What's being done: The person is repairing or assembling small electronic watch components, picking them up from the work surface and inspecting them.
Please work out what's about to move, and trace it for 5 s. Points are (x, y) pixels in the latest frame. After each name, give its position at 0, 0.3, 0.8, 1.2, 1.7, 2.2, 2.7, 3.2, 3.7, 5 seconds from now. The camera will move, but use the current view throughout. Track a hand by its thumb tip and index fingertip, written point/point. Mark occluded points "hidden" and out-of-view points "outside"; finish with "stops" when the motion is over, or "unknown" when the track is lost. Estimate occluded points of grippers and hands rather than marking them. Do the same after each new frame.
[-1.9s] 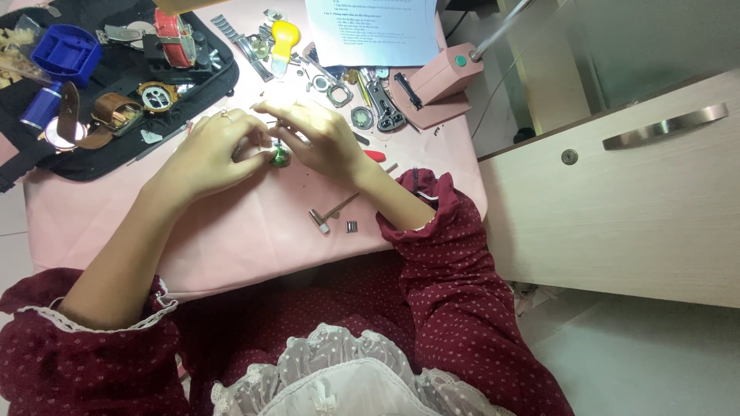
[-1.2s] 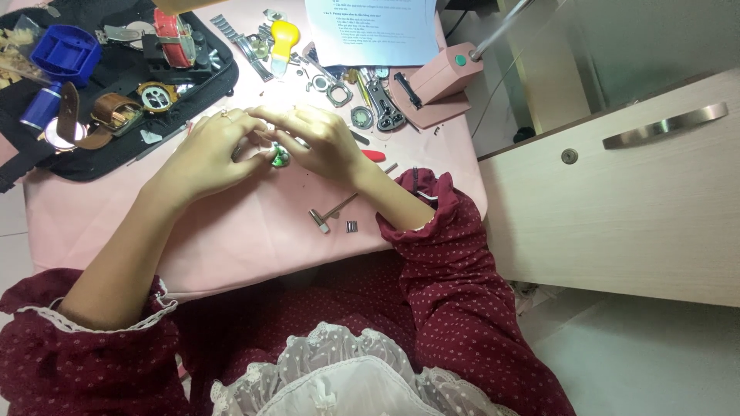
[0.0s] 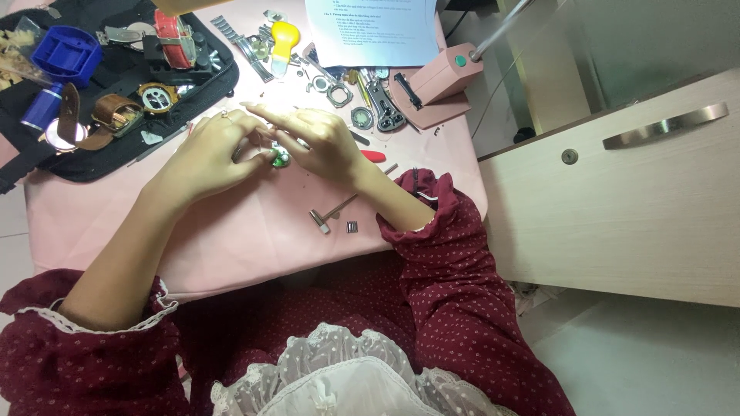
small silver precision screwdriver: (277, 135) (278, 135) (280, 134) (281, 134) (281, 134) (280, 134) (279, 135) (281, 133) (280, 130) (292, 198)
left hand: (264, 161)/(264, 142) (263, 160)/(265, 141) (264, 160)/(265, 139) (265, 159)/(267, 139) (269, 159)/(267, 143) (266, 160)/(266, 142) (266, 158)/(264, 142) (270, 160)/(269, 140) (275, 172)/(271, 146) (277, 175)/(266, 146)
right hand: (270, 128)/(251, 104) (272, 129)/(254, 103) (270, 129)/(255, 101) (272, 126)/(257, 100) (273, 122)/(260, 94) (272, 126)/(254, 98) (274, 130)/(255, 105) (277, 124)/(262, 98) (277, 126)/(264, 103) (274, 213)/(273, 202)

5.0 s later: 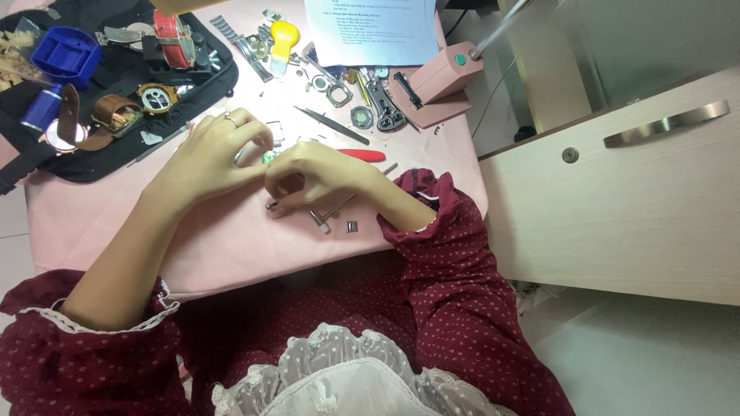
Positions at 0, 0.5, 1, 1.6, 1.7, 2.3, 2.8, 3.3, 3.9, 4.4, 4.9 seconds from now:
dark metal tweezers: (332, 125) (332, 125) (332, 125) (326, 121) (325, 119) (327, 119) (321, 107) (311, 112) (304, 126) stops
left hand: (277, 175)/(265, 146) (281, 170)/(266, 146) (284, 168)/(263, 146) (277, 141)/(254, 133) (269, 128)/(245, 125) (256, 109)/(233, 119) (254, 108)/(233, 118) (247, 109)/(239, 113) (242, 116)/(241, 115) (244, 118)/(243, 118) (245, 126)/(245, 120)
right hand: (274, 212)/(273, 202) (295, 138)/(299, 130) (301, 148)/(309, 134) (308, 124)/(308, 121) (311, 112)/(313, 112) (314, 120)/(334, 115) (313, 106)/(321, 100) (299, 108)/(298, 98) (297, 123)/(301, 121) stops

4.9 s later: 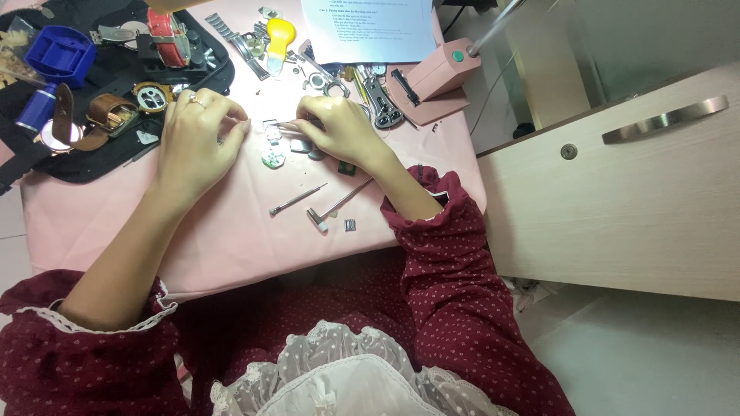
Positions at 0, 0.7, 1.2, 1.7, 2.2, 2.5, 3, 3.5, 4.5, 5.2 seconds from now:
left hand: (242, 126)/(242, 120) (253, 138)/(253, 123) (254, 138)/(254, 123) (254, 139)/(254, 123) (254, 139)/(255, 123) (254, 139)/(255, 122) (258, 137)/(261, 123) (257, 136)/(261, 120) (257, 140)/(258, 116) (261, 150)/(259, 116)
right hand: (297, 123)/(300, 120) (294, 126)/(301, 123) (289, 126)/(298, 123) (292, 125)/(301, 123) (287, 125)/(298, 122) (290, 123)/(299, 120) (289, 120)/(300, 118) (288, 119)/(300, 117) (295, 130)/(304, 126) (295, 138)/(298, 132)

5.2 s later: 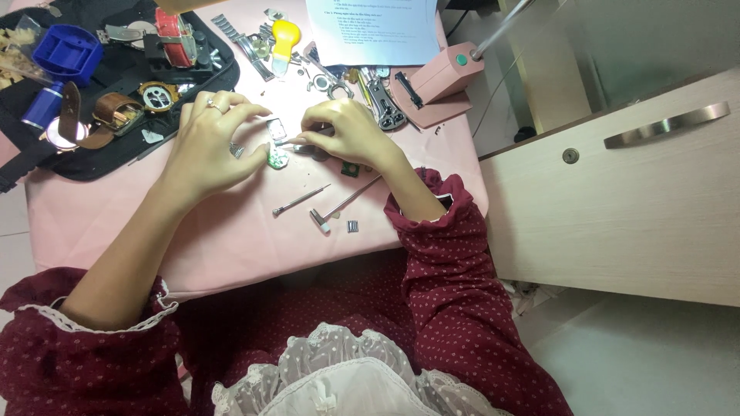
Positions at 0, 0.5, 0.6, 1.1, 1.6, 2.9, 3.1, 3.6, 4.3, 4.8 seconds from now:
dark metal tweezers: (310, 138) (311, 138) (310, 137) (311, 138) (311, 138) (317, 124) (319, 123) (325, 125) stops
left hand: (265, 150)/(264, 117) (273, 159)/(266, 117) (273, 160)/(266, 118) (272, 160)/(267, 117) (272, 160)/(267, 118) (273, 160)/(265, 124) (273, 159)/(260, 133) (272, 159)/(252, 145) (271, 160)/(255, 143) (272, 159)/(259, 141)
right hand: (299, 139)/(303, 133) (302, 138)/(304, 133) (302, 138)/(303, 132) (302, 136)/(305, 132) (303, 138)/(304, 132) (299, 126)/(312, 120) (301, 124)/(313, 115) (289, 154)/(285, 144) (300, 212)/(292, 199) (293, 205)/(283, 195)

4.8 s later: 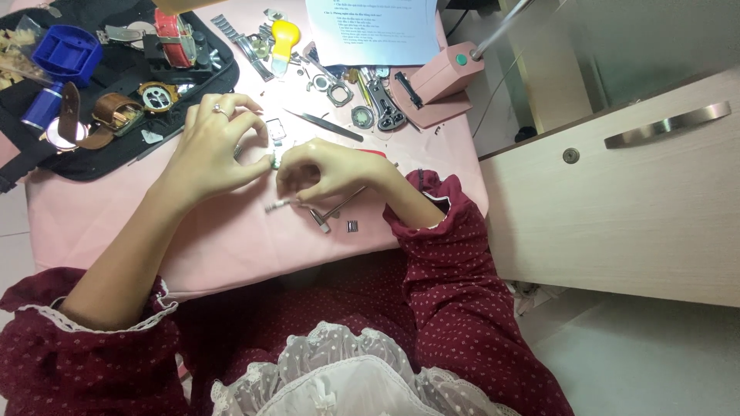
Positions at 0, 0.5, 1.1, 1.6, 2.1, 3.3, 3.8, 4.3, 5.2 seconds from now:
small silver precision screwdriver: (294, 200) (292, 188) (289, 120) (284, 129) (283, 131) (282, 133) (282, 137) (278, 133) (278, 132)
right hand: (292, 205)/(281, 195) (290, 195)/(280, 189) (284, 120)/(279, 103) (280, 126)/(274, 109) (279, 127)/(274, 110) (276, 132)/(272, 115) (272, 133)/(275, 127) (269, 130)/(274, 125) (269, 131)/(266, 123)

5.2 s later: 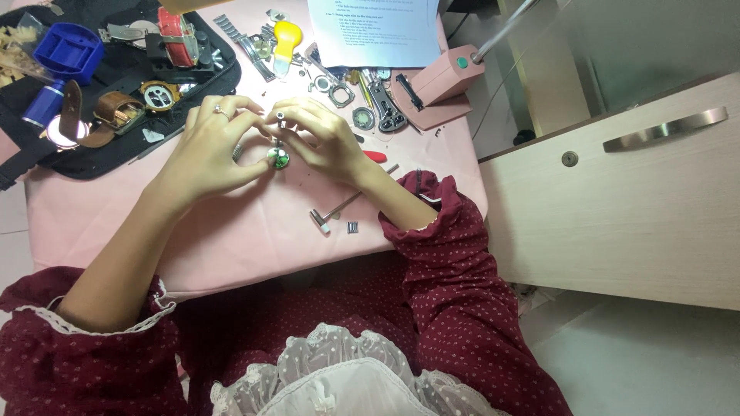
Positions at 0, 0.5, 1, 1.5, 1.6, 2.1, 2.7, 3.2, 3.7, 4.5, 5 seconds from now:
right hand: (271, 131)/(268, 123) (271, 131)/(267, 112) (275, 127)/(259, 105) (278, 125)/(264, 108) (276, 125)/(263, 108) (278, 129)/(263, 111) (271, 131)/(259, 108) (282, 133)/(266, 116) stops

